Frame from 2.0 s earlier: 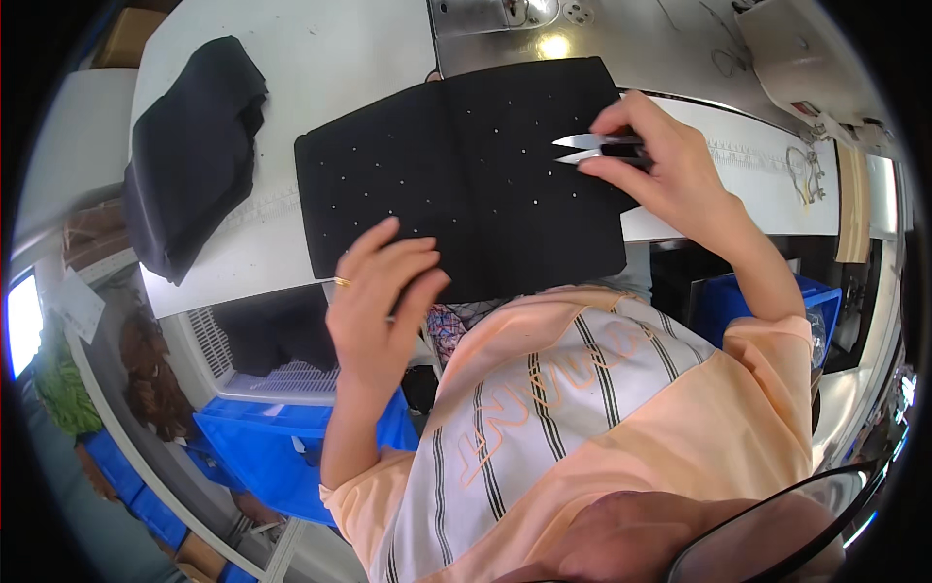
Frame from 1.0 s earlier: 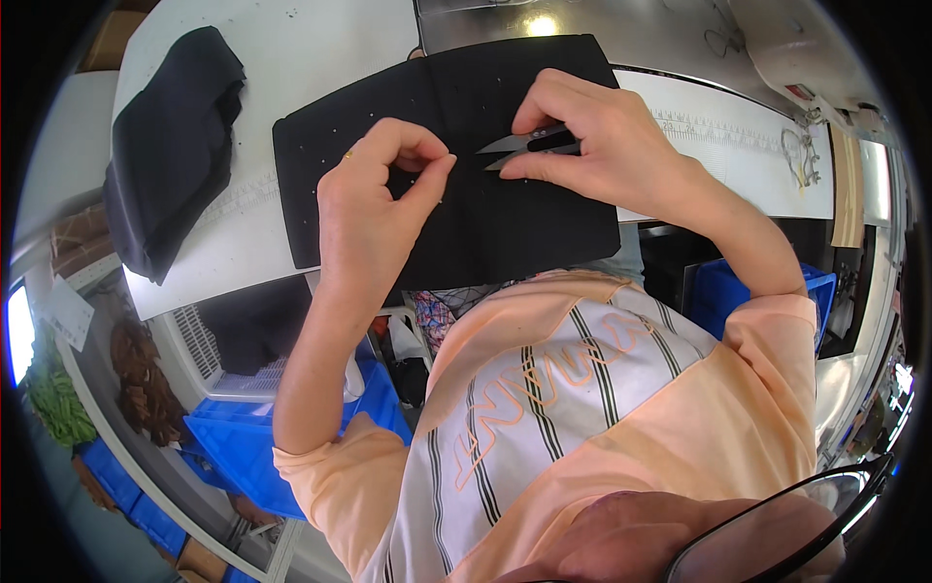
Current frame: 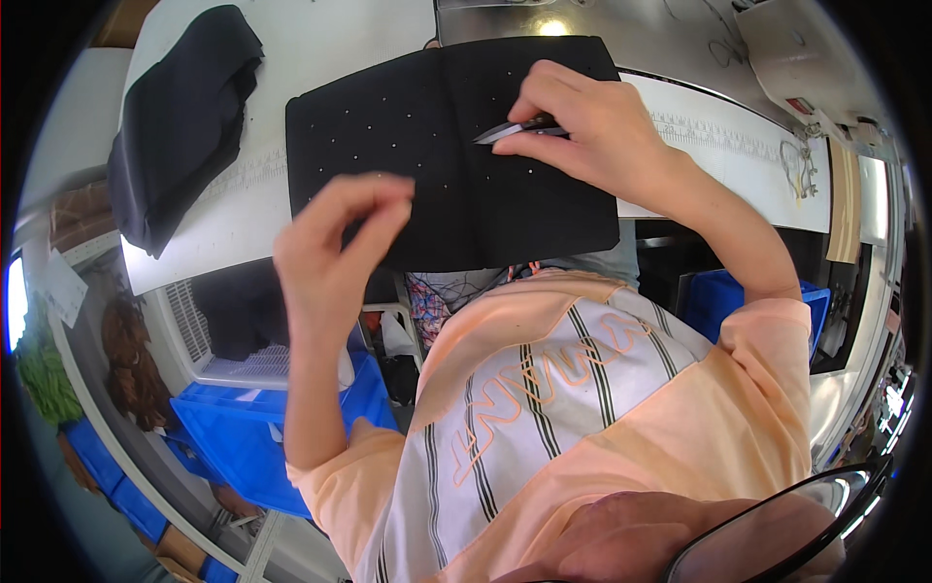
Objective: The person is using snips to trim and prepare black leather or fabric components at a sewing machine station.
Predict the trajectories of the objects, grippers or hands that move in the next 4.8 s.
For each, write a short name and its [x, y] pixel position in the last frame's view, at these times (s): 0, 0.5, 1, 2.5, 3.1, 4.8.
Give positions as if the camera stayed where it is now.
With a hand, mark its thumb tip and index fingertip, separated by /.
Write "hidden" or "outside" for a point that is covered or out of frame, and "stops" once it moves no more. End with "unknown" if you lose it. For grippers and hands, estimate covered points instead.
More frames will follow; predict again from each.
black thread snips: [520, 130] [566, 115] [578, 91] [602, 93] [598, 105] hidden
black studded fabric panel: hidden hidden hidden [159, 132] [173, 116] outside
left hand: [398, 213]/[397, 189] [460, 301]/[475, 280] [494, 231]/[510, 185] [185, 172]/[175, 154] [170, 147]/[173, 142] [477, 33]/[533, 2]
right hand: [510, 146]/[535, 118] [545, 136]/[571, 104] [557, 111]/[577, 82] [582, 107]/[592, 85] [576, 123]/[587, 95] unknown

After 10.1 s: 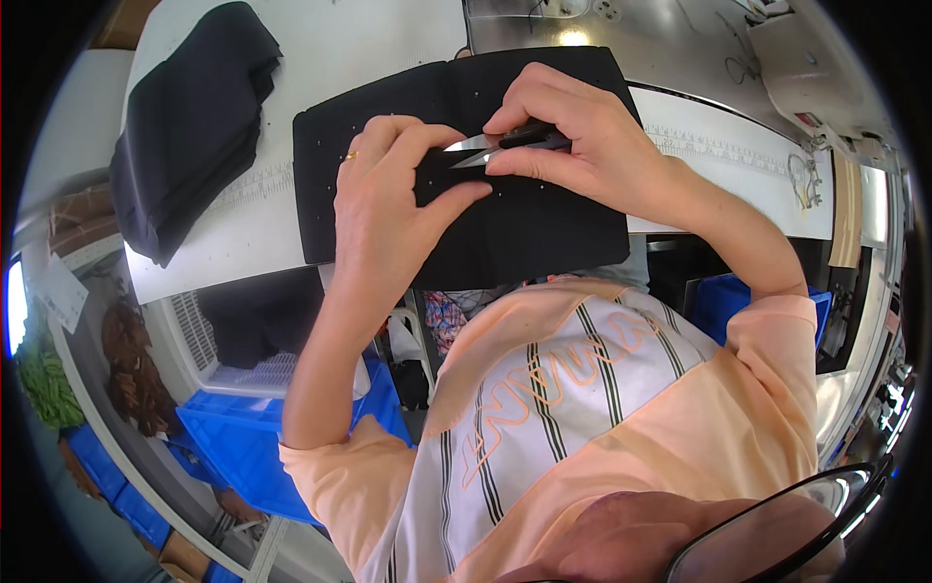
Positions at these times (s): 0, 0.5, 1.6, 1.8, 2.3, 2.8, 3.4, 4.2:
black thread snips: [499, 144] [520, 150] [515, 150] [508, 154] [518, 147] [639, 68] [664, 41] [381, 75]
black studded fabric panel: [463, 172] [463, 172] [463, 172] [463, 172] [463, 172] [442, 202] [341, 433] hidden
left hand: [462, 181]/[451, 146] [431, 180]/[430, 149] [455, 159]/[448, 149] [454, 159]/[449, 151] [442, 214]/[438, 206] [454, 264]/[451, 228] [377, 447]/[351, 430] [216, 149]/[199, 131]
right hand: [499, 169]/[506, 134] [521, 166]/[529, 134] [515, 168]/[525, 137] [514, 171]/[521, 140] [523, 154]/[534, 128] [621, 68]/[619, 52] [640, 40]/[632, 24] [378, 78]/[324, 85]

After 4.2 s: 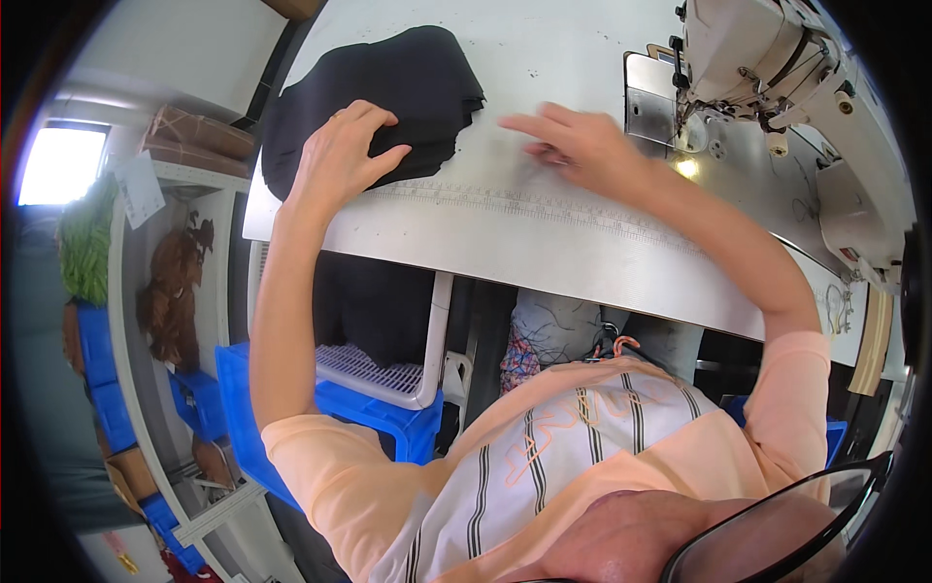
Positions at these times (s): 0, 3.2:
black studded fabric panel: [379, 102] [614, 150]
left hand: [397, 146]/[384, 124] [616, 180]/[635, 160]

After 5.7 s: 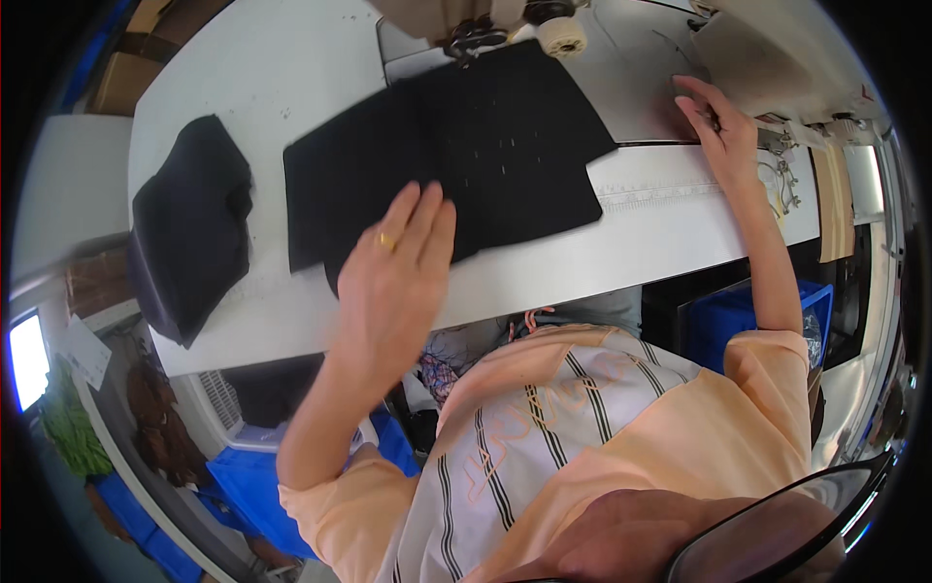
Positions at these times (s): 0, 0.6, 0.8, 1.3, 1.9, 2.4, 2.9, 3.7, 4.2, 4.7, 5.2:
black thread snips: [709, 117] [482, 233] [464, 223] [487, 215] [473, 235] [469, 236] [467, 236] [459, 238] [504, 194] [504, 196] [466, 246]
black studded fabric panel: [440, 160] [430, 250] stops
left hand: [429, 246]/[443, 199] [398, 302]/[389, 292] [407, 297]/[393, 281] [435, 256]/[414, 232] [420, 248]/[407, 221] [421, 247]/[408, 217] [420, 249]/[414, 222] [419, 253]/[416, 234] [409, 283]/[415, 266] [409, 280]/[418, 274] [407, 270]/[411, 263]
right hand: [684, 103]/[685, 82] [480, 249]/[495, 215] [457, 251]/[476, 213] [482, 240]/[506, 207] [470, 254]/[478, 225] [469, 251]/[476, 222] [463, 249]/[475, 224] [454, 251]/[470, 223] [493, 213]/[512, 180] [492, 217]/[510, 183] [463, 260]/[476, 230]

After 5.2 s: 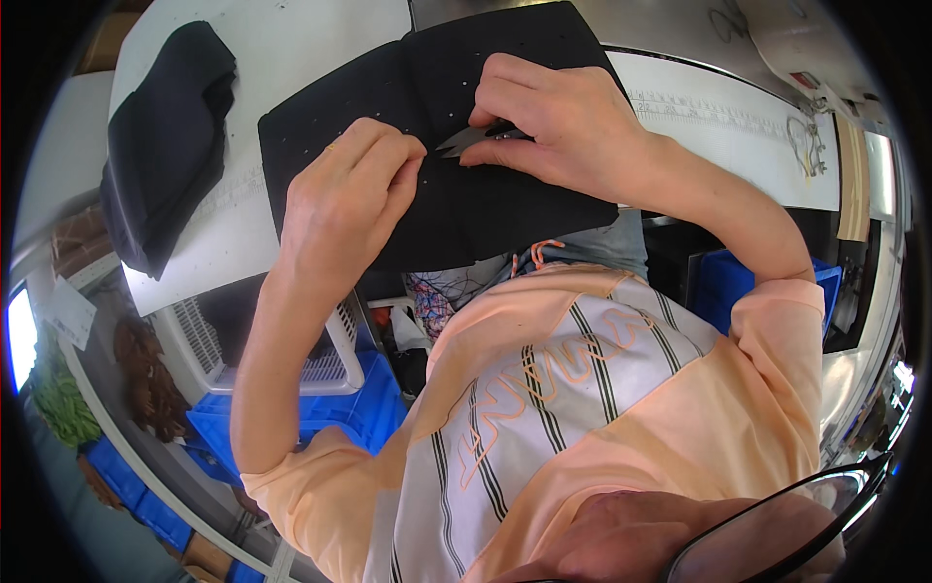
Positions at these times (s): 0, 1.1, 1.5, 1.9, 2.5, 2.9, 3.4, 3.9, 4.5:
black thread snips: [481, 138] [494, 128] [483, 133] [481, 133] [492, 132] [544, 53] [631, 24] [627, 17] [584, 39]
black studded fabric panel: [434, 143] [434, 143] [434, 143] [434, 143] [434, 143] [434, 143] [231, 473] [345, 435] hidden
left hand: [407, 164]/[413, 154] [406, 242]/[409, 216] [406, 242]/[411, 214] unknown
right hand: [476, 155]/[494, 120] [481, 147]/[498, 115] [473, 150]/[491, 115] [467, 149]/[489, 118] [477, 149]/[498, 115] [532, 71]/[537, 50] outside [598, 0]/outside [563, 49]/[572, 32]

